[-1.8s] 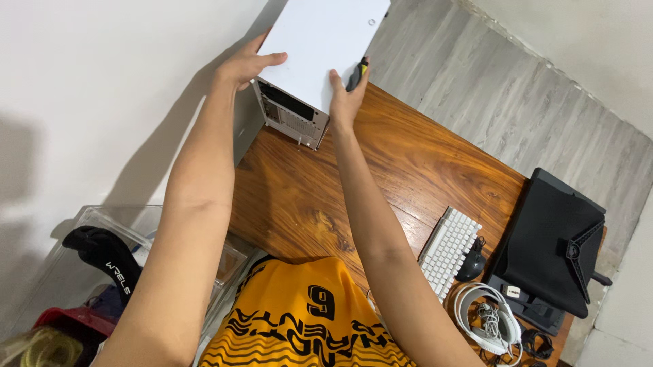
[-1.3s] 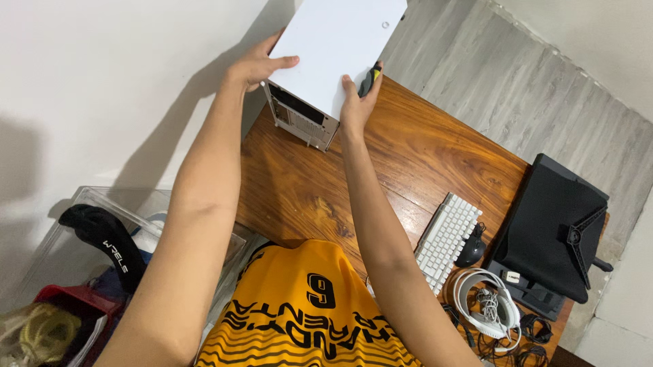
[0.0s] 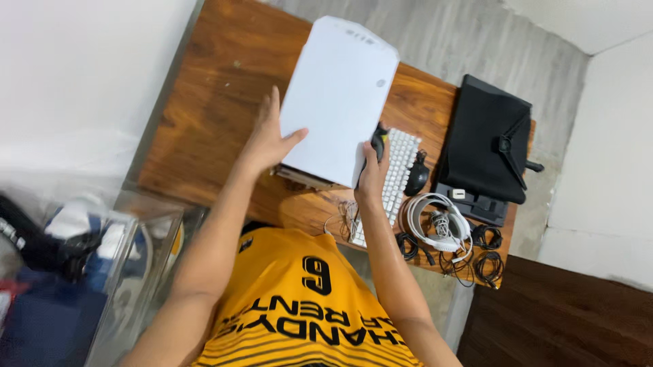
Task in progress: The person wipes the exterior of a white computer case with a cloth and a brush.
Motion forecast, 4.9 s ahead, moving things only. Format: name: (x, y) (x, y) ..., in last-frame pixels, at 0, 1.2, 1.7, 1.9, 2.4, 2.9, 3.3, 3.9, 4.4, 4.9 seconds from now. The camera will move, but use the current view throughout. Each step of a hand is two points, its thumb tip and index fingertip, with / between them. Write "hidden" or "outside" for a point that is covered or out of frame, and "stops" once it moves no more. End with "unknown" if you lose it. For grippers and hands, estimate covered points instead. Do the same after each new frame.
yellow and grey cloth: (379, 142) (315, 165) (113, 284) (90, 309) (71, 307) (105, 290) (250, 217) (325, 111) (329, 117) (330, 109)
small silver ring: (381, 84) (280, 145) (95, 293) (53, 308) outside outside outside hidden hidden hidden
left hand: (307, 130)/(272, 85) (277, 146)/(275, 142) (87, 308)/(83, 301) (6, 353)/outside outside (88, 318)/(5, 320) (228, 205)/(220, 189) (292, 79)/(288, 67) (306, 147)/(296, 133) (308, 116)/(282, 77)
right hand: (366, 144)/(377, 127) (327, 158)/(327, 128) (116, 259)/(79, 244) (88, 288)/(54, 276) (67, 288)/(32, 275) (141, 249)/(124, 226) (279, 196)/(283, 187) (368, 122)/(379, 113) (348, 146)/(353, 132) (303, 137)/(310, 93)

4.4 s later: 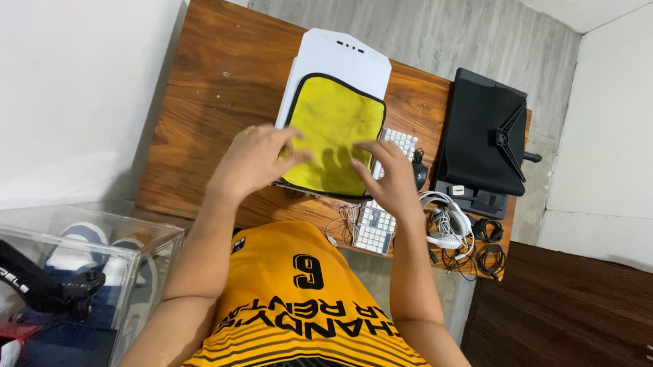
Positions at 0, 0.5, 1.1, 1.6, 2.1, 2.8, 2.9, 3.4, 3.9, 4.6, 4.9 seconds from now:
yellow and grey cloth: (333, 136) (333, 125) (315, 92) (326, 56) (401, 62) (339, 46) (332, 44) (337, 94) (325, 113) (336, 128) (340, 163)
left hand: (310, 168)/(298, 152) (310, 133)/(282, 93) (309, 127)/(277, 85) (314, 136)/(278, 89) (314, 136)/(282, 91) (315, 137)/(285, 97) (316, 138)/(286, 97) (318, 141)/(283, 92) (318, 138)/(285, 91) (308, 141)/(282, 92) (325, 157)/(320, 132)
right hand: (353, 165)/(357, 149) (305, 154)/(312, 110) (300, 121)/(289, 79) (316, 53)/(309, 17) (421, 38)/(408, 45) (334, 69)/(335, 36) (327, 62)/(329, 27) (337, 110)/(334, 76) (308, 142)/(303, 100) (327, 150)/(335, 111) (342, 204)/(346, 162)

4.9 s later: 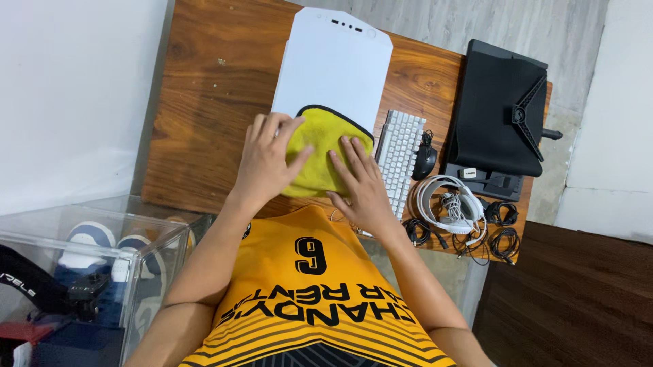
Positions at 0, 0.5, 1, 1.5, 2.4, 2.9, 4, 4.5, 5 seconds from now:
yellow and grey cloth: (324, 151) (346, 157) (333, 127) (331, 149) (325, 161) (358, 192) (379, 137) (303, 129) (292, 19)
left hand: (308, 145)/(301, 118) (313, 151)/(304, 137) (285, 110)/(286, 81) (268, 129)/(280, 104) (289, 145)/(278, 139) (344, 176)/(347, 163) (300, 120)/(292, 113) (259, 104)/(264, 79) (281, 109)/(257, 76)
right hand: (329, 193)/(331, 149) (377, 175)/(384, 155) (379, 134)/(404, 96) (400, 154)/(398, 148) (345, 183)/(356, 161) (380, 196)/(371, 166) (375, 146)/(389, 134) (284, 161)/(273, 123) (269, 41)/(261, 6)

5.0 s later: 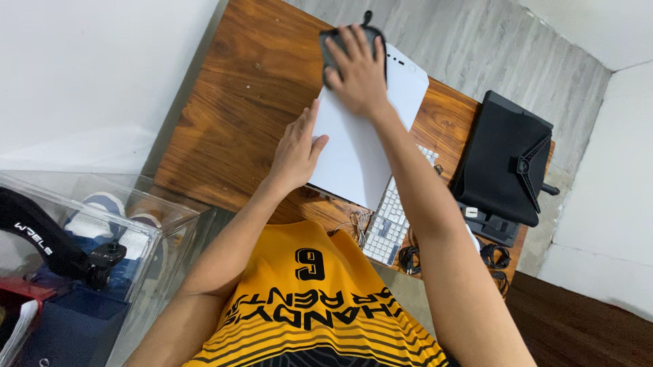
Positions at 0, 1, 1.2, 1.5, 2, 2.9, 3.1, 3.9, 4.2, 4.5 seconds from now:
yellow and grey cloth: (353, 56) (425, 97) (420, 72) (419, 82) (418, 108) (380, 156) (406, 97) (409, 76) (341, 129) (344, 159)
left hand: (327, 136)/(311, 101) (331, 136)/(329, 104) (333, 136)/(331, 104) (332, 137)/(330, 106) (333, 138)/(332, 106) (330, 137)/(323, 109) (323, 137)/(319, 112) (312, 142)/(312, 117) (302, 140)/(292, 106) (316, 143)/(312, 111)
right hand: (328, 71)/(328, 39) (417, 115)/(426, 87) (416, 86)/(427, 57) (416, 98)/(420, 71) (408, 126)/(416, 97) (365, 182)/(365, 153) (378, 114)/(386, 82) (386, 85)/(389, 52) (328, 160)/(316, 127) (322, 188)/(314, 154)

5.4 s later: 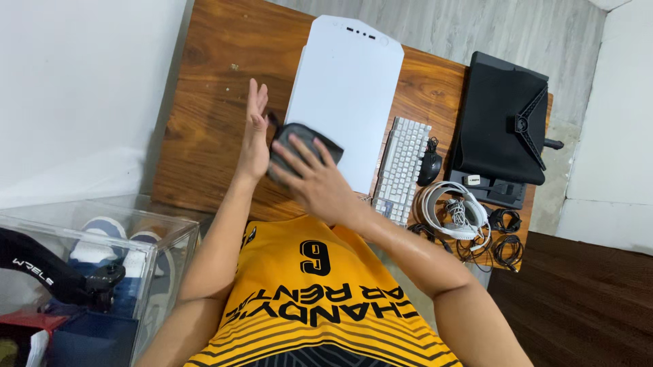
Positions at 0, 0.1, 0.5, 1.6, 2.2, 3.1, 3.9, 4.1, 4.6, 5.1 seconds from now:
yellow and grey cloth: (304, 153) (303, 157) (314, 32) (308, 112) (376, 147) (385, 132) (397, 48) (373, 29) (352, 33) (331, 166)
left hand: (253, 118)/(248, 80) (255, 116)/(260, 81) (296, 129)/(268, 92) (263, 124)/(247, 86) (328, 122)/(325, 86) (330, 123)/(325, 90) (328, 124)/(322, 90) (326, 123)/(306, 78) (333, 122)/(295, 78) (255, 118)/(253, 91)
right hand: (297, 189)/(273, 163) (291, 187)/(272, 163) (295, 59)/(289, 30) (298, 135)/(283, 123) (371, 173)/(373, 142) (374, 137)/(403, 108) (384, 59)/(407, 30) (344, 41)/(348, 4) (328, 48)/(325, 12) (318, 197)/(299, 166)

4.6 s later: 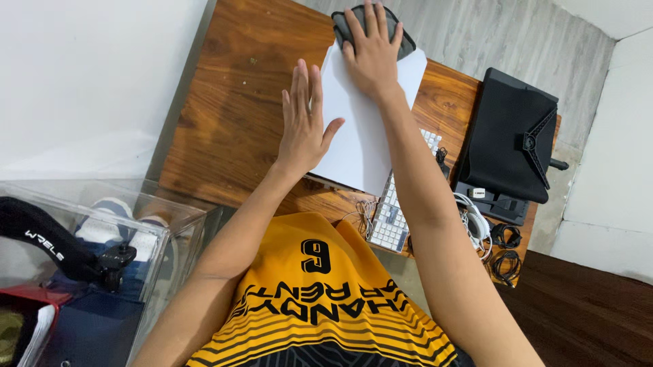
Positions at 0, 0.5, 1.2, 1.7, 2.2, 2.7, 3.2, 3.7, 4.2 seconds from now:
yellow and grey cloth: (372, 33) (340, 164) (377, 171) (381, 168) (385, 187) (380, 173) (375, 160) (374, 177) (416, 234)
left hand: (346, 120)/(312, 72) (269, 108)/(269, 83) (308, 137)/(292, 128) (300, 141)/(308, 139) (308, 134)/(316, 130) (310, 123)/(319, 121) (314, 122)/(322, 123) (306, 114)/(310, 109) (374, 171)/(386, 152)
right hand: (347, 46)/(348, 10) (324, 193)/(308, 161) (361, 183)/(388, 156) (367, 176)/(392, 150) (383, 188)/(395, 167) (357, 154)/(361, 143) (371, 161)/(359, 155) (374, 181)/(373, 174) (424, 244)/(417, 236)

